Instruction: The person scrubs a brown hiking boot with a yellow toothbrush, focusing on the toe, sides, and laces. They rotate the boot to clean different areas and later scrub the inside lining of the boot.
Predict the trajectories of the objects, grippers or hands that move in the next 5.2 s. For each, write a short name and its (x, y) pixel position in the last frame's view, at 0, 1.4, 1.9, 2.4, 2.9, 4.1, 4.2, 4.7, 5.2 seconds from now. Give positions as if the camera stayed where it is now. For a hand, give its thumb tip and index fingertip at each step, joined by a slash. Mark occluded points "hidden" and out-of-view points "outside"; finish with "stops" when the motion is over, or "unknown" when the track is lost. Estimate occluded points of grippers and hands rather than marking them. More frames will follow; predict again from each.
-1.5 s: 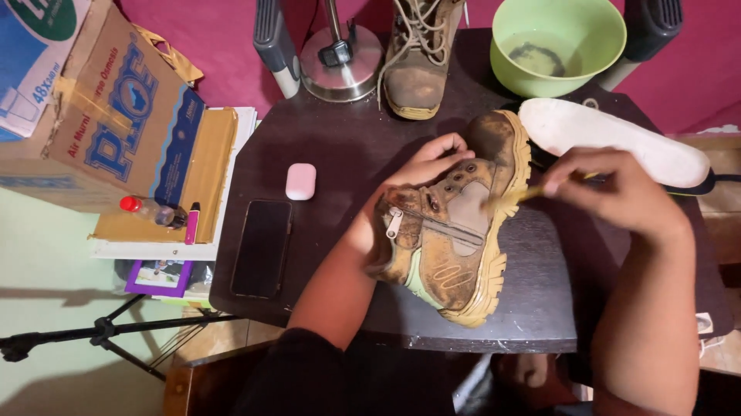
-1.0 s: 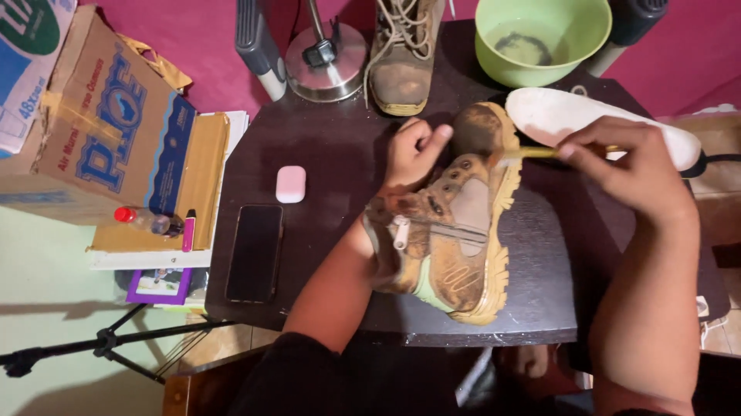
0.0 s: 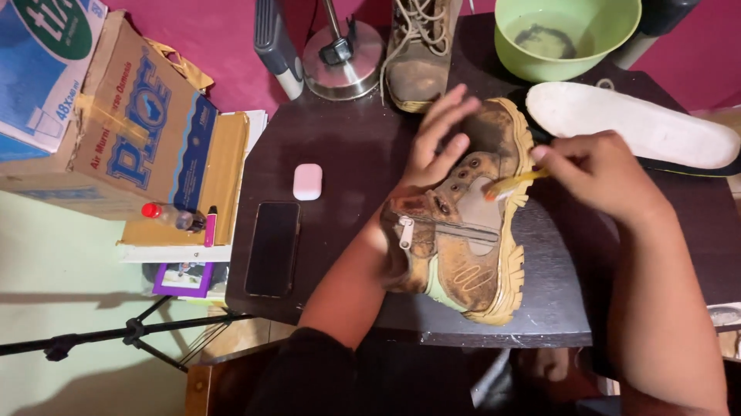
yellow toothbrush: (535, 174) (533, 175) (636, 166) hidden hidden (518, 183) (547, 147) (505, 185) (540, 153)
left hand: (466, 137)/(474, 102) (481, 155)/(494, 125) (478, 154)/(491, 123) (478, 165)/(493, 126) (483, 159)/(497, 127) (460, 156)/(491, 125) (460, 156)/(493, 126) (458, 156)/(491, 126) (464, 158)/(493, 124)
right hand: (534, 154)/(568, 185) (536, 150)/(553, 173) (623, 198)/(590, 177) unknown

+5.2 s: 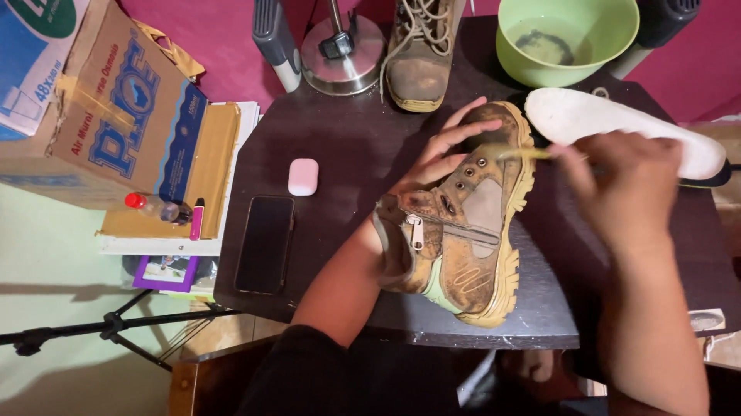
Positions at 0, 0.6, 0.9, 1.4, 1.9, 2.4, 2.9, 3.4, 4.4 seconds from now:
yellow toothbrush: (542, 154) (535, 161) (521, 177) (535, 163) (534, 159) (532, 168) (533, 159) (528, 173) (520, 190)
left hand: (467, 156)/(497, 124) (473, 158)/(497, 123) (478, 157)/(500, 124) (473, 158)/(495, 131) (462, 175)/(498, 129) (480, 174)/(500, 132) (480, 168)/(499, 131) (481, 174)/(500, 131) (478, 176)/(500, 132)
right hand: (546, 149)/(579, 165) (543, 155)/(565, 168) (530, 166)/(551, 183) (542, 161)/(566, 168) (548, 157)/(553, 162) (539, 169)/(547, 175) (539, 164)/(547, 171) (537, 166)/(541, 174) (531, 186)/(530, 191)

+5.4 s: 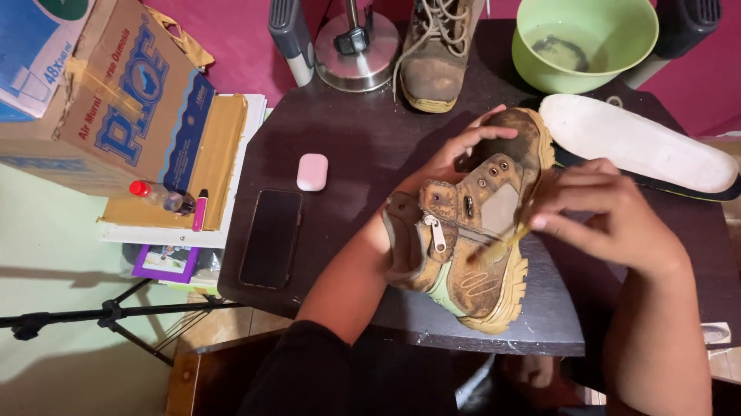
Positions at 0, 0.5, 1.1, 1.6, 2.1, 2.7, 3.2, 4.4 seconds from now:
yellow toothbrush: (519, 232) (548, 190) (578, 181) (554, 211) (547, 228) (523, 246) (594, 151) (566, 198)
left hand: (498, 171)/(514, 134) (479, 153)/(512, 134) (488, 153)/(509, 133) (501, 152)/(506, 104) stops
right hand: (538, 218)/(534, 218) (553, 193)/(556, 198) (586, 175)/(590, 189) (571, 176)/(583, 194) (563, 183)/(572, 198) (528, 213)/(535, 221) (623, 139)/(630, 152) (597, 162)/(594, 174)

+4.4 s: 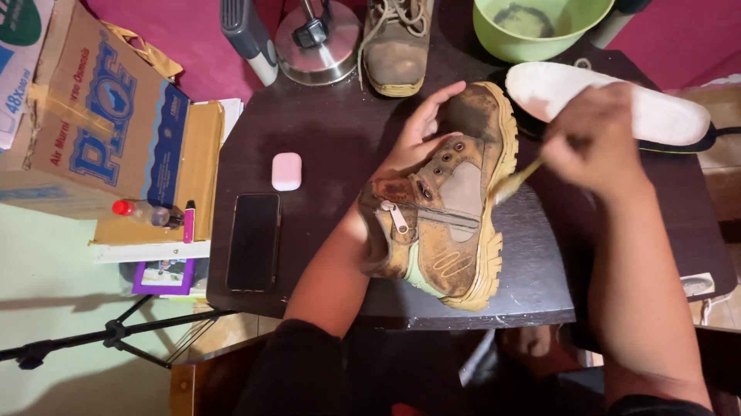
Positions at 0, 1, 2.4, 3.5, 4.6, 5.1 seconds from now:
yellow toothbrush: (533, 169) (515, 155) (529, 145) (527, 137) (517, 163) (511, 158)
right hand: (558, 129)/(558, 140) (529, 125)/(544, 153) (530, 127)/(535, 147) (533, 120)/(529, 131) (526, 136)/(541, 156) (531, 136)/(530, 140)

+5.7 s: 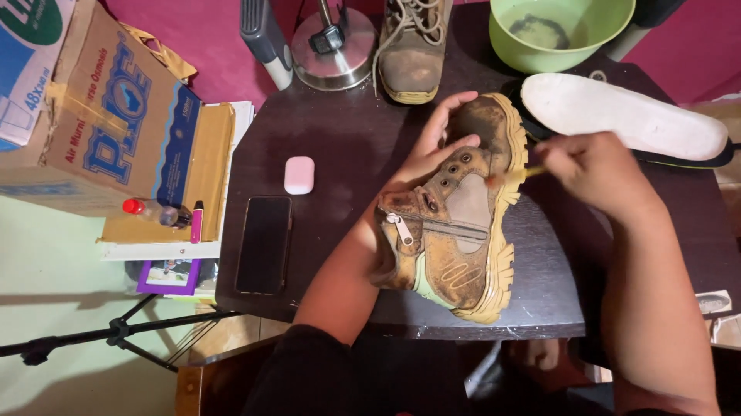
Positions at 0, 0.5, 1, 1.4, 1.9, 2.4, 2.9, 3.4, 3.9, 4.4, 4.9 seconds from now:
yellow toothbrush: (535, 171) (535, 178) (549, 161) (537, 161) (508, 231) (474, 254) (512, 208) (532, 171) (542, 165) (544, 147) (536, 152)
right hand: (551, 146)/(541, 153) (549, 149)/(541, 160) (562, 137)/(582, 171) (541, 144)/(551, 171) (513, 184)/(531, 205) (480, 207)/(506, 225) (529, 168)/(547, 203) (541, 143)/(571, 179) (555, 133)/(579, 167) (558, 128)/(573, 160) (545, 132)/(577, 164)

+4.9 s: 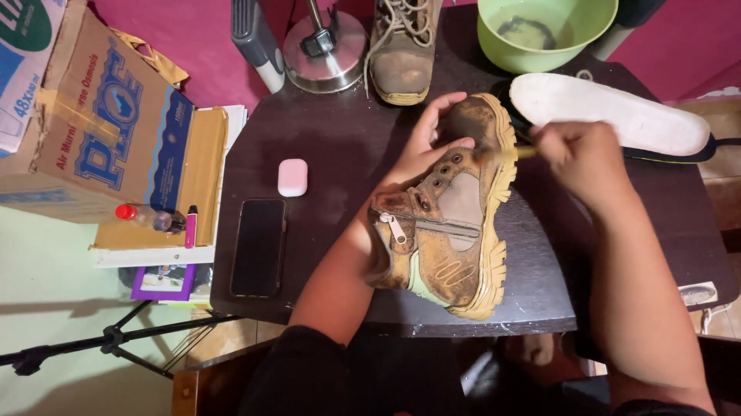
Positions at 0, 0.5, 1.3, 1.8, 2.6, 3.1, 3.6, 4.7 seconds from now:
yellow toothbrush: (528, 151) (548, 106) (539, 124) (530, 139) (527, 133) (543, 125) (540, 118) (546, 251)
right hand: (537, 132)/(569, 163) (557, 119)/(554, 124) (554, 131)/(547, 118) (548, 140)/(536, 129) (539, 145)/(526, 134) (554, 145)/(542, 133) (552, 132)/(545, 119) (517, 261)/(555, 253)

